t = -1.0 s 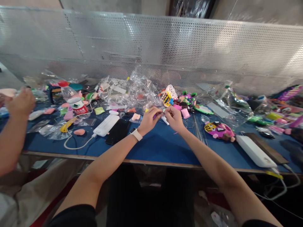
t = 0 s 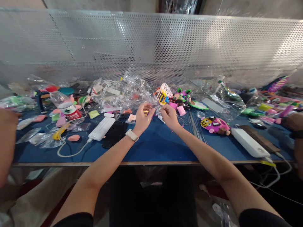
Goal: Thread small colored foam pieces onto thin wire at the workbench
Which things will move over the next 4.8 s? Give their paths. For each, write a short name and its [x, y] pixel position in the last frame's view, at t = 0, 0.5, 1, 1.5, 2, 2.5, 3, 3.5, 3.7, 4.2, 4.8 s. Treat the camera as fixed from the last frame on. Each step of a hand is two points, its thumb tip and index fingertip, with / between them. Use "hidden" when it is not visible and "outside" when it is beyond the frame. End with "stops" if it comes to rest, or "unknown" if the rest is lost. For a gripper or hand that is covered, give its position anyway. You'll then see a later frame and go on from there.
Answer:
left hand: [153, 109]/[152, 107] [156, 114]/[160, 110] [156, 113]/[158, 110] [155, 115]/[157, 111] [158, 117]/[158, 115] [154, 115]/[156, 113] [156, 114]/[157, 113] [159, 113]/[158, 117] [159, 114]/[158, 117] [154, 114]/[155, 115] [157, 115]/[156, 115]

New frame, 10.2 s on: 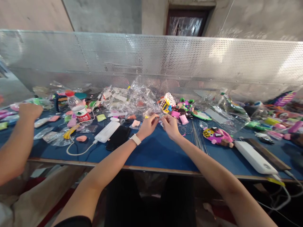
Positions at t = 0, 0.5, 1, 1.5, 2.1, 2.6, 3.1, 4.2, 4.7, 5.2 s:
left hand: [160, 119]/[160, 119] [161, 121]/[159, 124] [158, 122]/[155, 125] [160, 119]/[159, 120] [158, 114]/[158, 118] [156, 119]/[162, 117] [160, 118]/[160, 119] [160, 119]/[161, 119] [162, 120]/[162, 123] [159, 122]/[160, 122]

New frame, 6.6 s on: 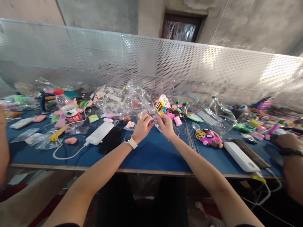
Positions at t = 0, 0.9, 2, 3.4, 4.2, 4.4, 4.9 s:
right hand: [156, 116]/[158, 121] [158, 118]/[160, 121] [154, 123]/[157, 124] [157, 121]/[157, 124] [154, 121]/[156, 124] stops

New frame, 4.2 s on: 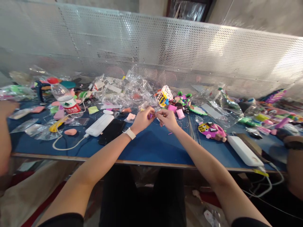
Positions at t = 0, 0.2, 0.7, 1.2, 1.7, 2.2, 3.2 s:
left hand: [154, 117]/[155, 113] [153, 115]/[154, 114] [157, 115]/[154, 114] [157, 113]/[154, 117] [156, 112]/[152, 117] [156, 114]/[155, 111] [159, 118]/[157, 120]

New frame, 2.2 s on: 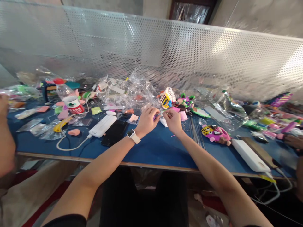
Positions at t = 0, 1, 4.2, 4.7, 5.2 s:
left hand: [159, 115]/[159, 113] [163, 119]/[160, 122] [175, 126]/[177, 125] [161, 114]/[162, 112] [162, 114]/[161, 113]

